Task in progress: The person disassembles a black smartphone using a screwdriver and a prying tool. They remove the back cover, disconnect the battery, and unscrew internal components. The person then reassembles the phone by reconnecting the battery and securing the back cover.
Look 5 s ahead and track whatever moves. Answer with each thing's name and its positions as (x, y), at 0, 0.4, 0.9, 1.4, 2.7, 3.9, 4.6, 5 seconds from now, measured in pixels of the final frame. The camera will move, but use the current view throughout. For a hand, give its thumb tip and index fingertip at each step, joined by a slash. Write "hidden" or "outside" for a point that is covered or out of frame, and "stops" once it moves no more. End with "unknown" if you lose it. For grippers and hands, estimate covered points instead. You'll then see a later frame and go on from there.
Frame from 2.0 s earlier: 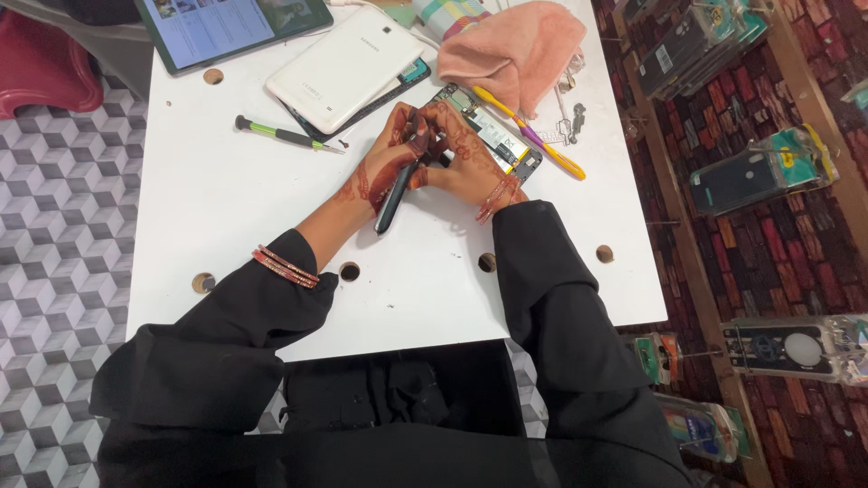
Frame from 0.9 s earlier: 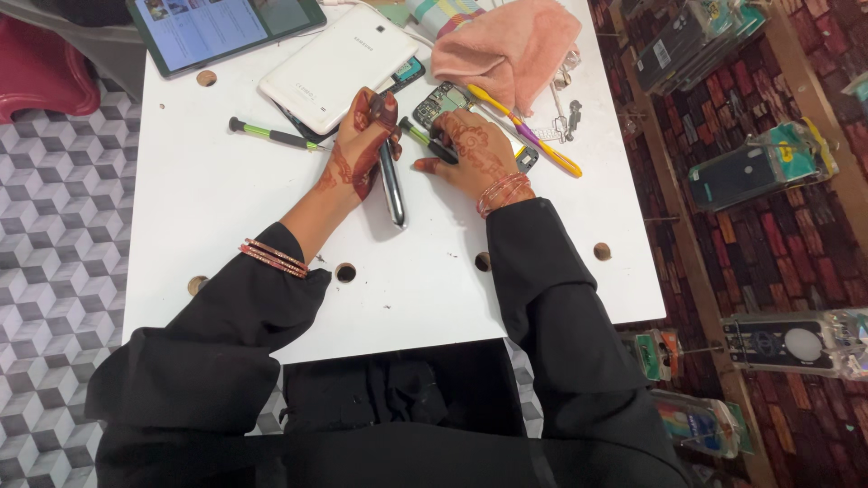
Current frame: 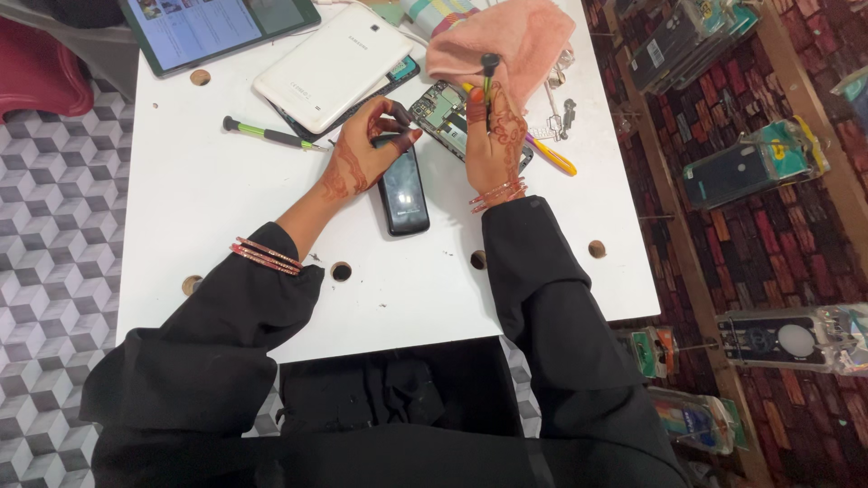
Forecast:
black keypad phone: (401, 184) (401, 186) (401, 187) (409, 187) (427, 170) (427, 172) (423, 190) (425, 194)
green and black screwdriver: (488, 92) (449, 113) (441, 124) (445, 116) (445, 124) (440, 125) (431, 130) (471, 104)
black phone back cover: (401, 187) (401, 189) (401, 190) (409, 189) (427, 170) (427, 172) (423, 190) (425, 194)
left hand: (416, 138)/(404, 119) (392, 107)/(396, 114) (392, 105)/(401, 117) (419, 130)/(411, 141) (416, 205)/(403, 146) (415, 205)/(409, 136) (404, 213)/(416, 160) (400, 218)/(419, 156)
right hand: (474, 88)/(471, 84) (436, 113)/(446, 104) (425, 127)/(442, 118) (427, 130)/(440, 116) (446, 117)/(441, 124) (441, 121)/(439, 114) (440, 122)/(442, 132) (476, 97)/(473, 109)

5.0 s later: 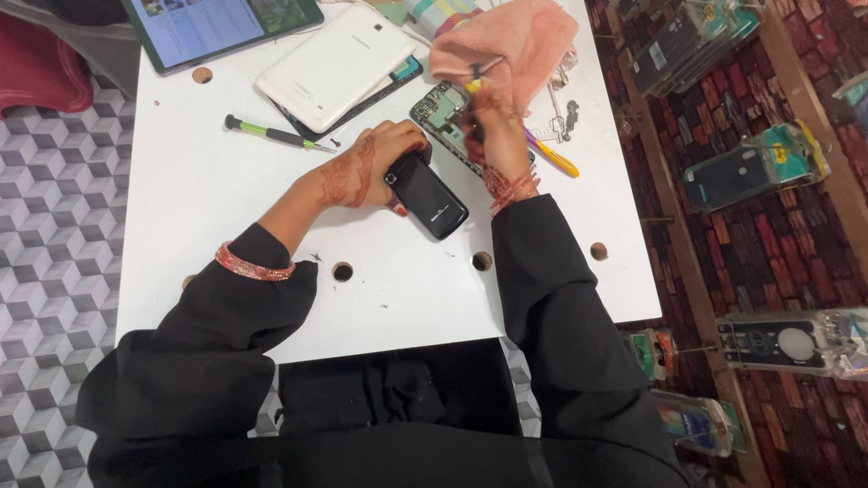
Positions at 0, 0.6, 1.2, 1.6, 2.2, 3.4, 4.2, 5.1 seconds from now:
black keypad phone: (427, 194) (421, 190) (432, 183) (432, 176) (432, 175) (428, 180) (424, 182) (423, 202)
green and black screwdriver: (475, 104) (432, 137) (445, 135) (444, 130) (442, 128) (441, 127) (434, 128) (422, 132)
left hand: (402, 218)/(422, 156) (404, 169)/(403, 135) (405, 156)/(409, 142) (412, 170)/(414, 141) (421, 204)/(420, 130) (421, 190)/(424, 132) (406, 148)/(409, 131) (415, 153)/(394, 148)
right hand: (479, 97)/(476, 109) (416, 163)/(422, 141) (430, 153)/(430, 130) (421, 156)/(427, 123) (424, 150)/(426, 114) (422, 153)/(424, 117) (424, 164)/(419, 117) (397, 176)/(410, 125)

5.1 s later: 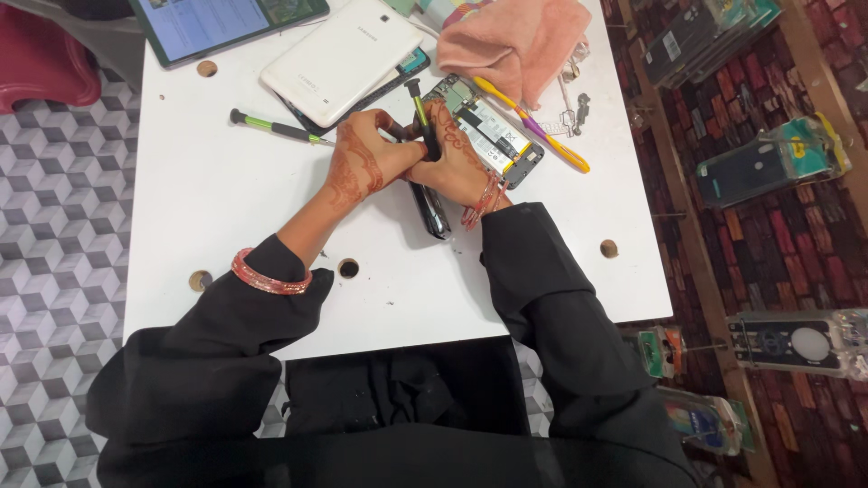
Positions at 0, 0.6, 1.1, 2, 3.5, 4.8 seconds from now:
black keypad phone: (427, 198) (422, 193) (421, 193) (418, 172) (396, 132) (451, 114)
green and black screwdriver: (426, 126) (424, 126) (421, 127) (431, 120) (432, 142) (432, 142)
left hand: (418, 148)/(398, 143) (393, 130)/(387, 136) (395, 126)/(386, 135) (412, 154)/(406, 127) (385, 113)/(385, 82) (413, 201)/(384, 152)
right hand: (401, 172)/(414, 119) (410, 171)/(413, 121) (405, 172)/(410, 125) (422, 152)/(417, 107) (398, 165)/(407, 99) (442, 131)/(487, 89)

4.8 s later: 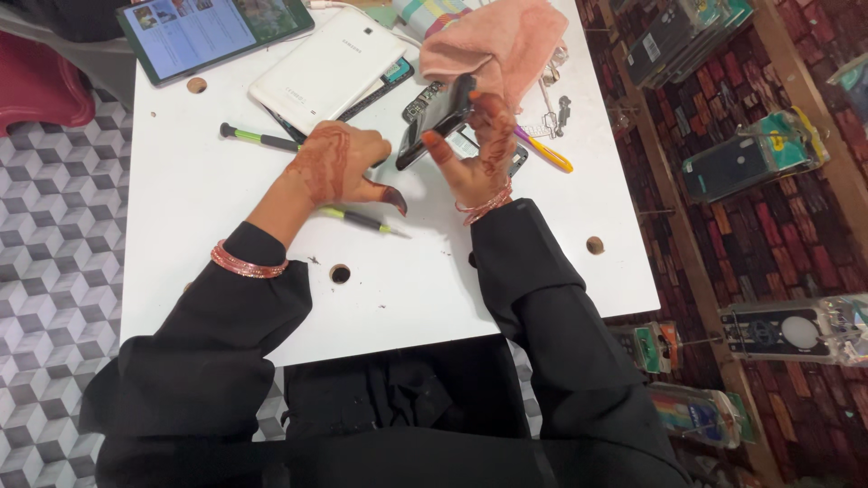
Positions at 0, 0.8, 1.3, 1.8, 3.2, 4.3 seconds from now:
black keypad phone: (435, 122) (453, 115) (405, 153) (403, 149) (386, 158) (383, 203)
green and black screwdriver: (359, 220) (356, 148) hidden hidden hidden (355, 133)
black phone back cover: hidden hidden hidden hidden (343, 123) (300, 223)
red phone battery: hidden hidden hidden hidden (389, 155) (391, 211)
left hand: (402, 208)/(373, 162) (369, 150)/(358, 144) (400, 147)/(399, 116) (413, 159)/(407, 129) (363, 106)/(351, 79) (335, 157)/(314, 134)
right hand: (427, 139)/(469, 97) (445, 121)/(496, 83) (396, 170)/(414, 118) (396, 172)/(404, 122) (395, 178)/(400, 133) (405, 248)/(364, 181)

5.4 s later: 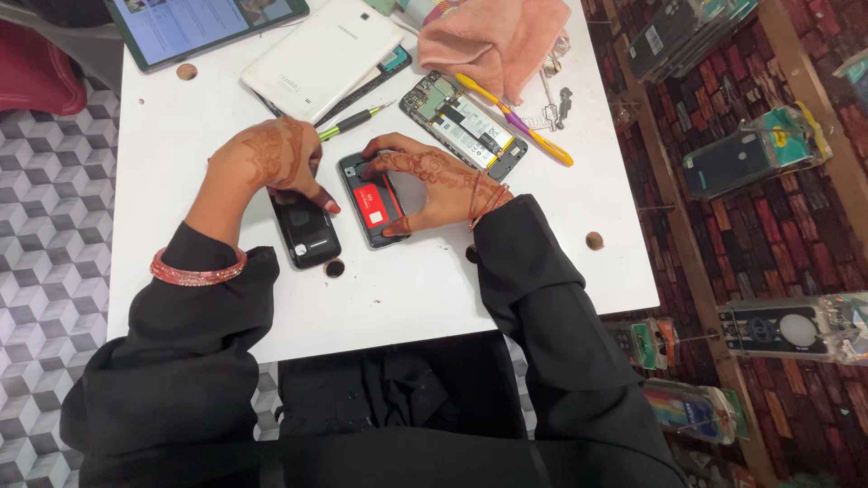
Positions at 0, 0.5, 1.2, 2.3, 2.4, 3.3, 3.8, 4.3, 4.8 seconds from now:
black keypad phone: (374, 199) (381, 197) (379, 198) (380, 216) (380, 216) (380, 216) (379, 220) stops
green and black screwdriver: (350, 123) (350, 123) (350, 123) (349, 125) (348, 125) (433, 125) (419, 134) stops
red phone battery: (377, 205) (381, 202) (376, 198) (416, 157) (414, 155) (430, 170) stops
left hand: (330, 216)/(296, 180) (325, 221)/(293, 192) (358, 249)/(325, 216) (338, 140)/(317, 133) (337, 142)/(323, 128) (386, 187)/(375, 135) (372, 209)/(369, 164) (370, 209)/(375, 162) (360, 189)/(369, 163)
right hand: (389, 236)/(366, 182) (384, 229)/(369, 170) (387, 227)/(384, 182) (421, 172)/(416, 142) (411, 170)/(407, 133) (418, 137)/(421, 121) (404, 150)/(417, 122) (412, 140)/(415, 118) (416, 134)/(417, 114)

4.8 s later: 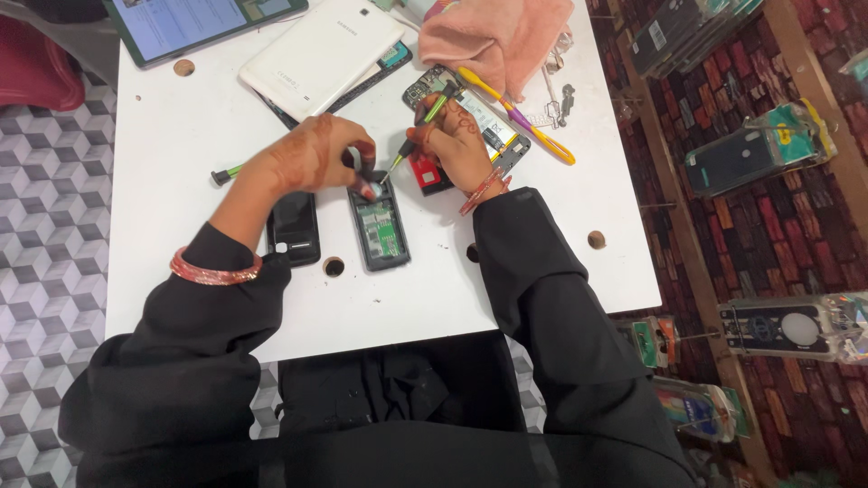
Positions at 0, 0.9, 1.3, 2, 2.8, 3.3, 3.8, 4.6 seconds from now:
black keypad phone: (378, 221) (380, 229) (380, 229) (382, 201) (379, 192) (381, 210) stops
green and black screwdriver: (416, 136) (447, 112) (444, 112) (436, 118) (457, 96) (419, 119) (416, 120) (391, 118)
small black speaker cover: (370, 176) (349, 130) (352, 118) stops
left hand: (359, 186)/(367, 160) (346, 130)/(348, 111) (362, 189)/(358, 154) (369, 197)/(376, 136) (368, 188)/(373, 115) (368, 203)/(375, 134) (370, 205)/(375, 135) (369, 198)/(377, 150)
right hand: (416, 130)/(416, 110) (434, 130)/(439, 116) (431, 131)/(435, 115) (425, 113)/(433, 108) (457, 89)/(446, 81) (426, 110)/(445, 73) (424, 111)/(440, 74) (412, 144)/(400, 86)

